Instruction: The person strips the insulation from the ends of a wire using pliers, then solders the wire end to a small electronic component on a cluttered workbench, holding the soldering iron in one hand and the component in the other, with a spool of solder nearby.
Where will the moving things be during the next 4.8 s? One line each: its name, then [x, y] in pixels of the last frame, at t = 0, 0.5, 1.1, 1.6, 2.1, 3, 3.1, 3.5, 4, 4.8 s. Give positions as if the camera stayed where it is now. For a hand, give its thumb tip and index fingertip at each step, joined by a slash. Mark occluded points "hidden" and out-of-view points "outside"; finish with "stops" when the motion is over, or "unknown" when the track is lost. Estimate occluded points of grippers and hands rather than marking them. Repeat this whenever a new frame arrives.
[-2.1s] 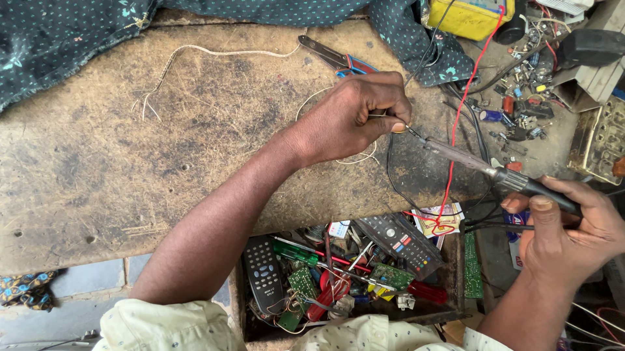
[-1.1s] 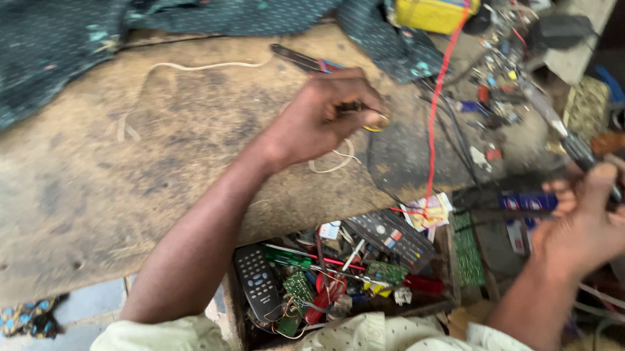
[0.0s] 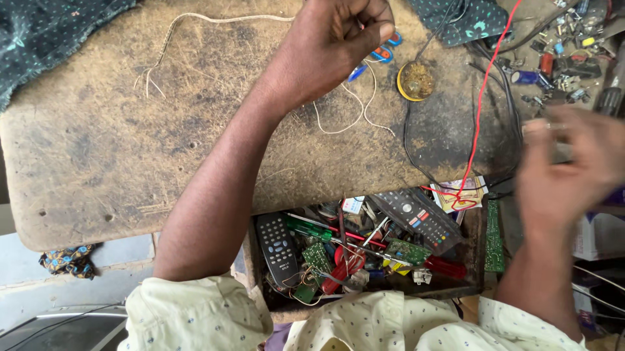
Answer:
looped thin white wire: [342, 130] [347, 140] [340, 150] [342, 146] stops
small electronic component: [393, 27] [412, 54] [412, 93] hidden hidden hidden hidden hidden hidden hidden
round yellow flux tin: [415, 81] [415, 81] [415, 81] [415, 84] [429, 80] [424, 82] [422, 83] [428, 79] [420, 86] [418, 85]
left hand: [394, 30]/[381, 38] [410, 62]/[393, 59] [409, 104]/[407, 88] [399, 78]/[401, 69] [398, 81]/[392, 75] [384, 80]/[380, 77] [384, 78]/[380, 77] [390, 79]/[384, 77] [388, 79]/[382, 77] [383, 78]/[379, 78]
right hand: [535, 138]/[547, 128] [396, 134]/[401, 124] [418, 97]/[423, 88] [398, 103]/[443, 50] [408, 104]/[455, 52] [401, 108]/[436, 62] [400, 109]/[435, 63] [402, 107]/[444, 56] [398, 109]/[441, 62] [393, 111]/[433, 63]

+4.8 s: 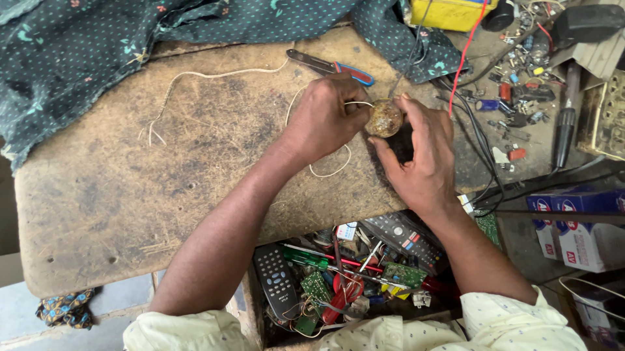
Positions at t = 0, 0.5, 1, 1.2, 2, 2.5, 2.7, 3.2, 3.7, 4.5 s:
soldering iron: [567, 111] [567, 111] [567, 111] [567, 115] [541, 145] [524, 166] [500, 161] [492, 160] [489, 161] [485, 164]
looped thin white wire: [331, 175] [317, 179] [328, 173] [328, 169] [334, 161] [336, 176] [338, 178] [339, 180] [338, 179] [337, 173]
round yellow flux tin: [384, 119] [382, 124] [368, 129] stops
left hand: [364, 110]/[360, 110] [361, 113]/[358, 107] [371, 104]/[370, 101] [372, 99]/[370, 97] [378, 93]/[377, 93] [394, 128]/[395, 123] [396, 131]/[395, 126] [396, 136]/[395, 131] [394, 137]/[394, 132] [389, 132]/[388, 126]
right hand: [376, 140]/[405, 96] [374, 145]/[406, 106] [562, 170]/[583, 161] [565, 171]/[579, 162] [609, 206]/[601, 210] [580, 179]/[573, 181] [556, 169]/[549, 172] [546, 166]/[536, 170] [541, 167]/[531, 170] [540, 176]/[543, 171]

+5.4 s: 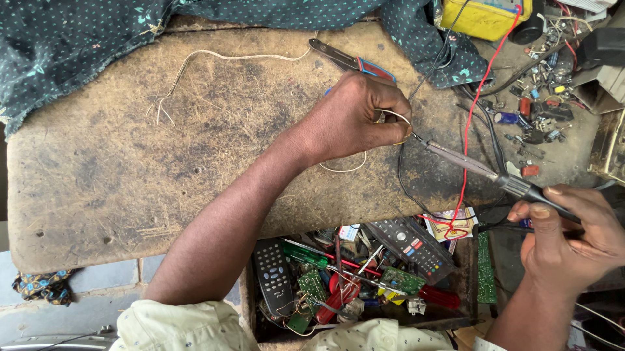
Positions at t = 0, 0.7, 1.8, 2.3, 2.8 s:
soldering iron: [508, 183] [507, 183] [510, 180] [513, 176] [602, 156]
left hand: [405, 132]/[403, 127] [406, 131]/[404, 126] [412, 134]/[408, 128] [412, 130]/[409, 125] [402, 105]/[403, 101]
right hand: [537, 202]/[544, 201] [539, 204]/[548, 203] [554, 195]/[550, 195] [552, 189]/[546, 188] outside/[624, 193]

